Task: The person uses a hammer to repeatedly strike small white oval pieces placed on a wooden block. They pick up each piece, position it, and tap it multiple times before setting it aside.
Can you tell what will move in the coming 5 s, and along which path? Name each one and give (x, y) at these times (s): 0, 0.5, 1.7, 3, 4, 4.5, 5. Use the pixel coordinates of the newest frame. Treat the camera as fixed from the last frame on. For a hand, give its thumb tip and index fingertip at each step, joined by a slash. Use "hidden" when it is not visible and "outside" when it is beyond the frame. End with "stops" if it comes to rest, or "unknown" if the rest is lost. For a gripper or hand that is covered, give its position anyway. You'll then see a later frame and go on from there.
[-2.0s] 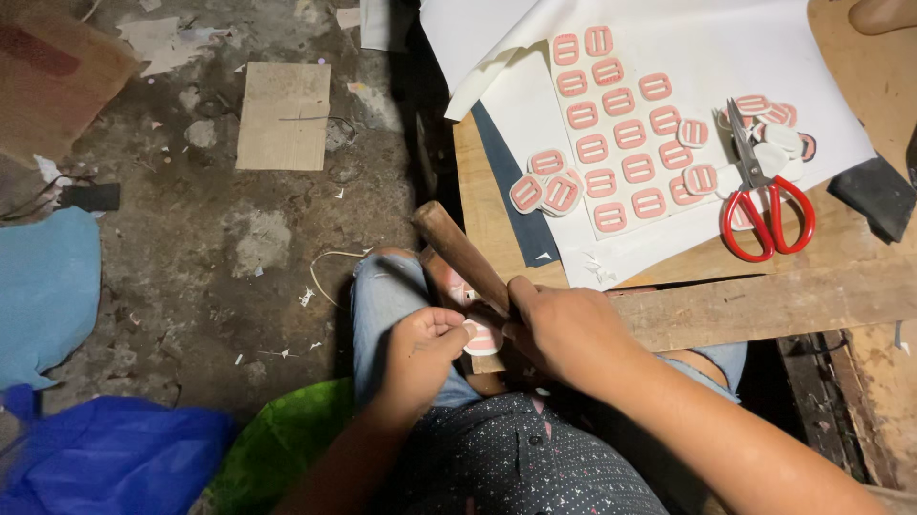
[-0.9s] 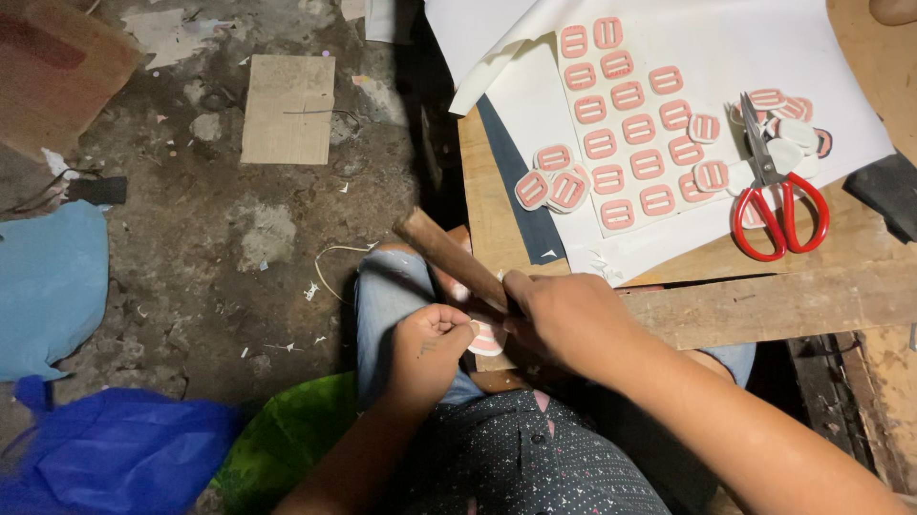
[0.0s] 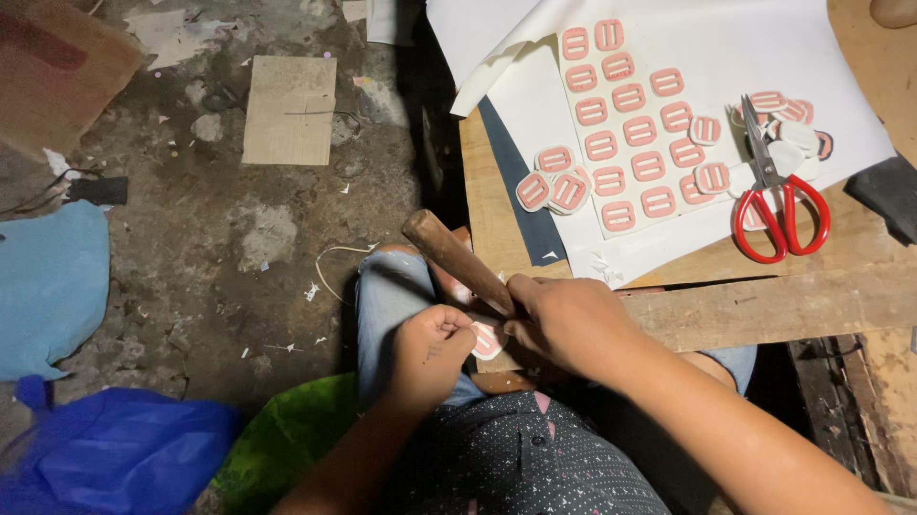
hammer with wooden handle: (479, 278) (493, 284) (509, 272) (485, 278) (495, 277) stops
right hand: (509, 325)/(527, 305) (517, 337)/(538, 311) (516, 331)/(538, 312) (514, 330)/(533, 307) (515, 334)/(533, 313) (517, 342)/(542, 323) (518, 341)/(544, 319)

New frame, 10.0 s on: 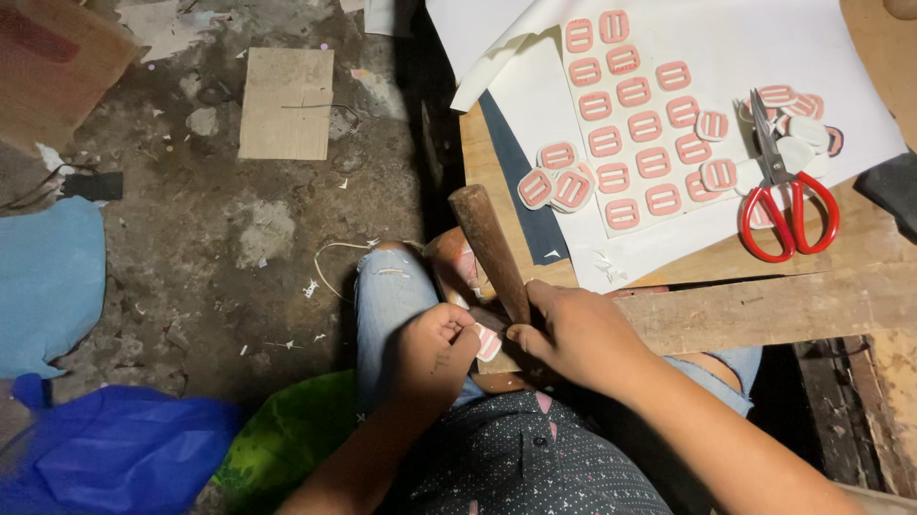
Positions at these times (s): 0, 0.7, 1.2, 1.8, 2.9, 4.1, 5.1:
hammer with wooden handle: (504, 275) (490, 272) (490, 280) (479, 274) (487, 292) (619, 359) (569, 352)
left hand: (472, 334)/(474, 337) (476, 331)/(474, 328) (478, 342)/(478, 335) (476, 341)/(477, 335) (482, 346)/(470, 333) (487, 350)/(472, 325) (475, 342)/(476, 322)
right hand: (516, 334)/(530, 313) (510, 330)/(532, 310) (520, 333)/(538, 313) (510, 327)/(528, 308) (519, 339)/(534, 317) (613, 383)/(587, 295) (543, 358)/(534, 306)

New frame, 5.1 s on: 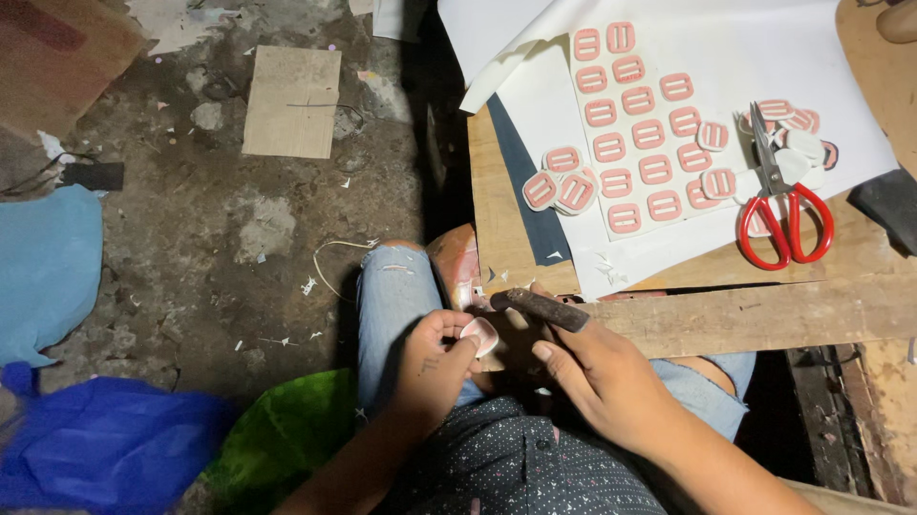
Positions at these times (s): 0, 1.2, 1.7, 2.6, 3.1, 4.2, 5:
hammer with wooden handle: (570, 351) (558, 372) (541, 378) (620, 373) (630, 347) (635, 338) (618, 351)
small white and pink buckle piece: (479, 336) (474, 347) (474, 342) (484, 324) (517, 337) (520, 313) (515, 307)
left hand: (476, 340)/(476, 322) (474, 342)/(468, 337) (470, 344)/(468, 323) (484, 338)/(472, 301) (517, 334)/(507, 302) (521, 317)/(518, 300) (498, 312)/(507, 302)
right hand: (544, 356)/(537, 304) (530, 375)/(519, 333) (526, 379)/(505, 333) (593, 369)/(584, 335) (608, 337)/(598, 337) (636, 309)/(621, 303) (572, 362)/(564, 324)

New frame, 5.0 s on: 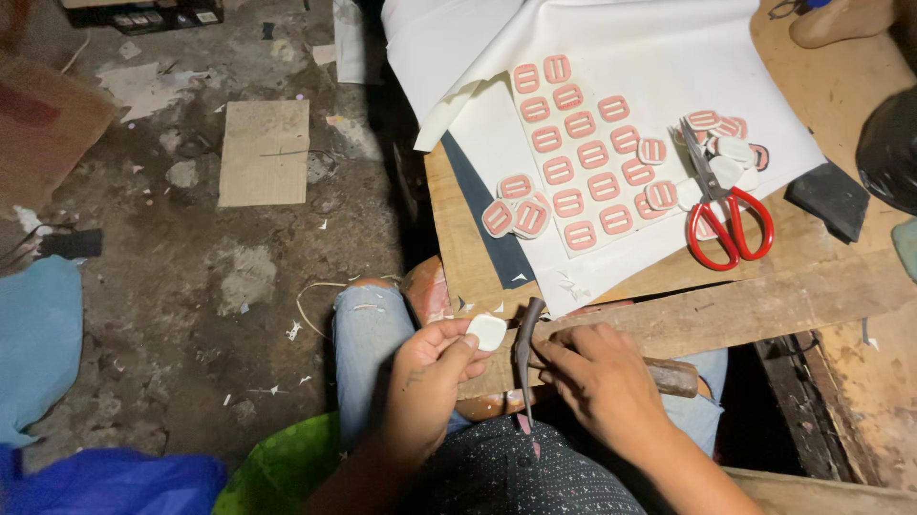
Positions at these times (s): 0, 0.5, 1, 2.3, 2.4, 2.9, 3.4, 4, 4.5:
hammer with wooden handle: (580, 366) (582, 367) (582, 367) (582, 367) (582, 367) (569, 364) (525, 339) (442, 297) (450, 301)
small white and pink buckle piece: (486, 332) (593, 282) (716, 167) stops
small white and pink buckle piece: (497, 217) (497, 217) (497, 217) (503, 373) (499, 373) (459, 361) stops
left hand: (471, 339)/(480, 327) (498, 367)/(496, 328) (482, 285)/(482, 272) (508, 378)/(520, 365) (499, 378)/(505, 371) (452, 363)/(456, 351) (460, 348)/(460, 347) (452, 354)/(453, 351) (449, 356)/(453, 350)
right hand: (547, 380)/(535, 343) (606, 301)/(606, 283) (598, 339)/(601, 292) (530, 357)/(540, 340) (551, 341)/(567, 329) (636, 420)/(626, 367) (516, 356)/(515, 329) (484, 340)/(501, 315) (478, 347)/(501, 326)

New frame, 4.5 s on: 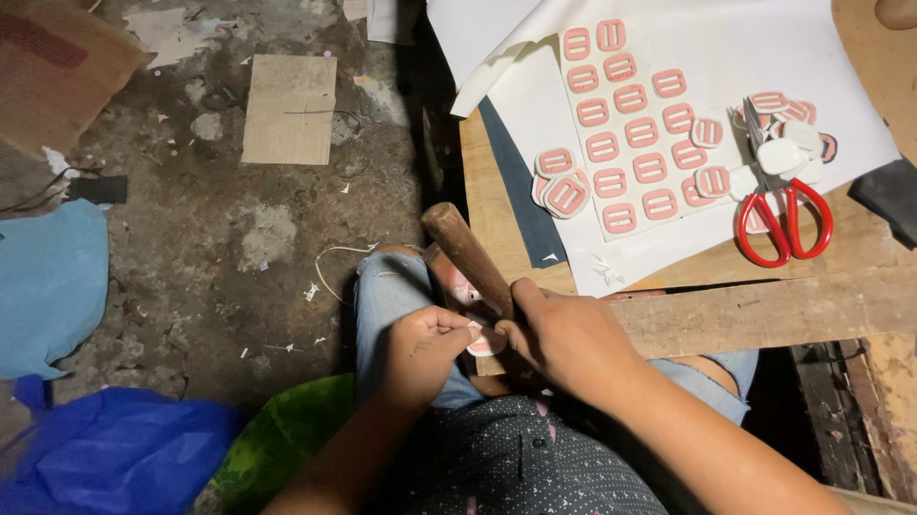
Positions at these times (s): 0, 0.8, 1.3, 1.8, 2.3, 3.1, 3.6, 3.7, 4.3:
hammer with wooden handle: (484, 276) (478, 270) (472, 278) (482, 277) (487, 280) (517, 279) (514, 277) (511, 277) (495, 272)

